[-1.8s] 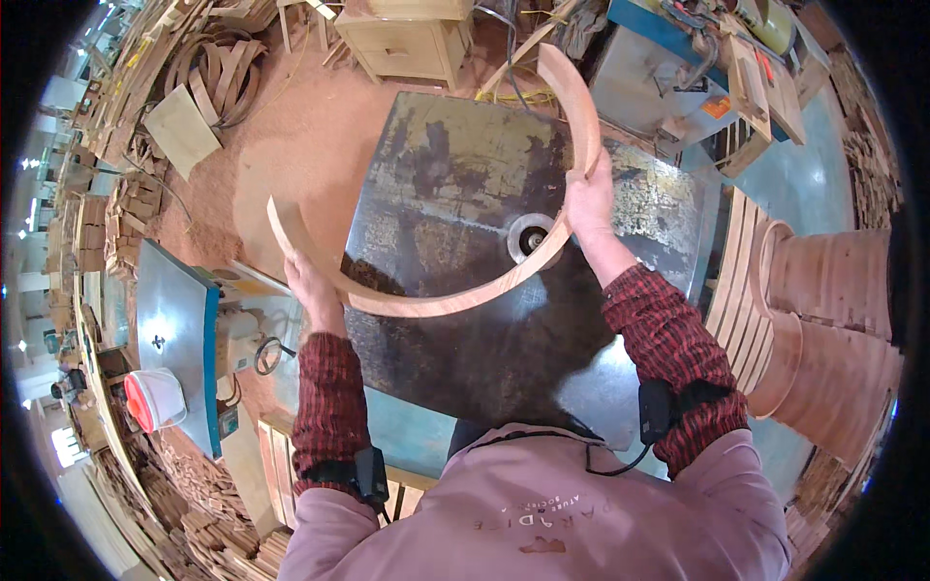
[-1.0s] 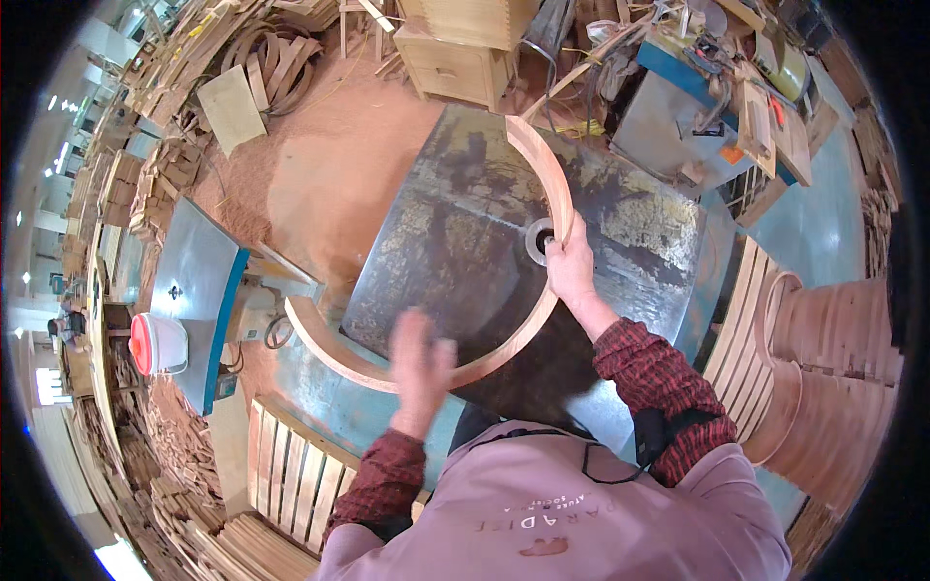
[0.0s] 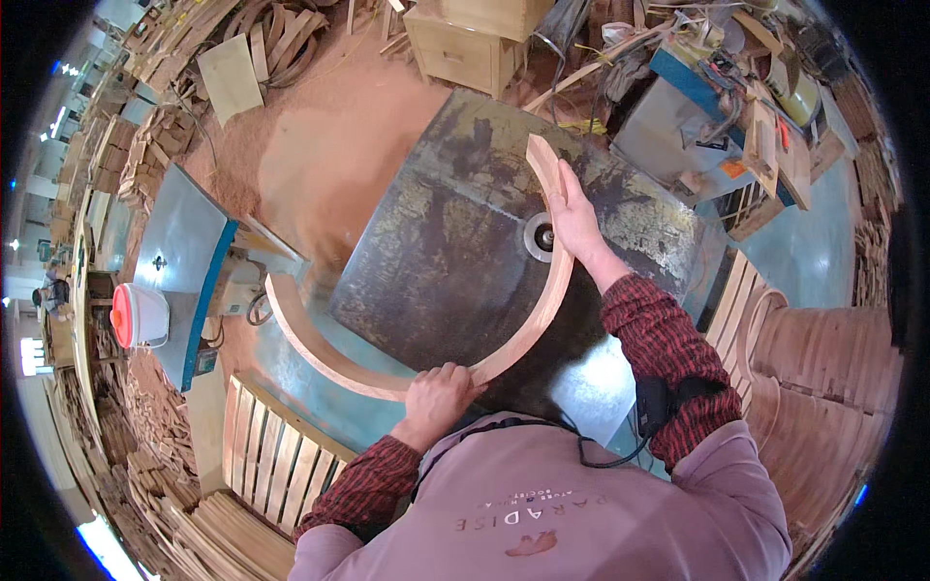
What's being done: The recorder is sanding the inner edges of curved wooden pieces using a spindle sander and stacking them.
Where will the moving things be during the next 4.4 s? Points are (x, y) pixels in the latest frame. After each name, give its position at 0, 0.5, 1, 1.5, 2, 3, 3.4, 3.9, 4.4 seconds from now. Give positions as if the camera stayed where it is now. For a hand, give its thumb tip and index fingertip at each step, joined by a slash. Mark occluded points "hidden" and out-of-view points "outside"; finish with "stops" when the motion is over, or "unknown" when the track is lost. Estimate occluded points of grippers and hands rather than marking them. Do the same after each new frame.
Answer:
curved semicircular wooden piece: (480, 373) (460, 401) (451, 425) (445, 443) (428, 391) (695, 340) (694, 399) (706, 367) (708, 358)
left hand: (483, 388)/(461, 383) (461, 414)/(442, 409) (446, 429)/(435, 427) (442, 445)/(430, 445) (427, 419)/(404, 407) (646, 360)/(660, 339) (628, 278)/(638, 254) (641, 253)/(640, 238) (630, 245)/(629, 232)
right hand: (555, 193)/(565, 161) (562, 237)/(576, 202) (566, 273)/(585, 236) (565, 296)/(585, 262) (502, 360)/(528, 303) (655, 477)/(662, 459) (634, 499)/(634, 486) (657, 486)/(642, 471) (667, 474)/(654, 461)

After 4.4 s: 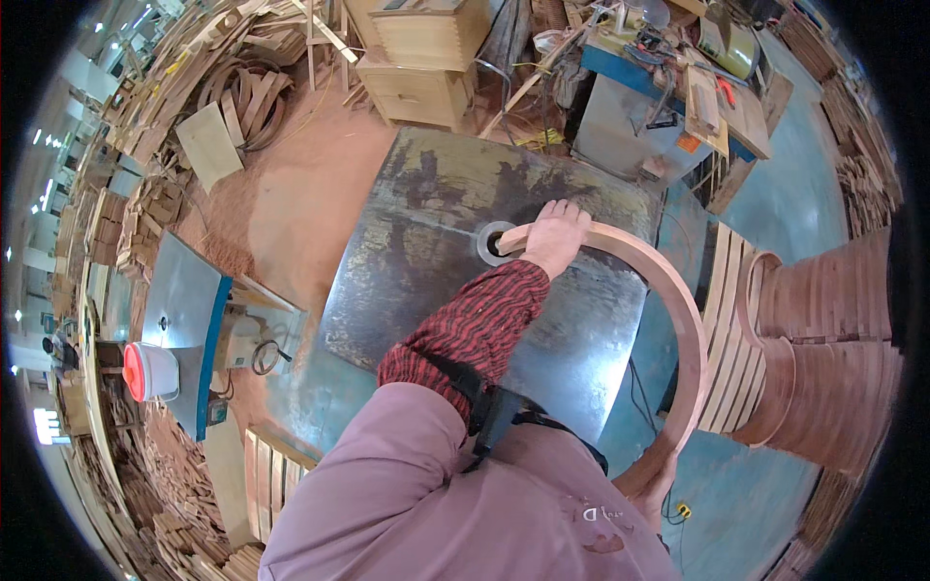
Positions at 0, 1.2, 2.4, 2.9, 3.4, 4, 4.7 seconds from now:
curved semicircular wooden piece: (689, 327) (644, 291) (530, 249) (505, 242) (530, 254) (496, 243) (441, 233)
left hand: (583, 235)/(579, 223) (504, 247)/(500, 225) (380, 282)/(368, 277) (346, 288)/(335, 286) (405, 255)/(387, 250) (373, 277)/(356, 277) (333, 301)/(316, 312)
right hand: (677, 453)/(662, 444) (672, 430)/(660, 420) (629, 356)/(626, 349) (602, 326)/(603, 314) (610, 418)/(633, 392) (620, 380)/(628, 353) (592, 330)/(593, 299)

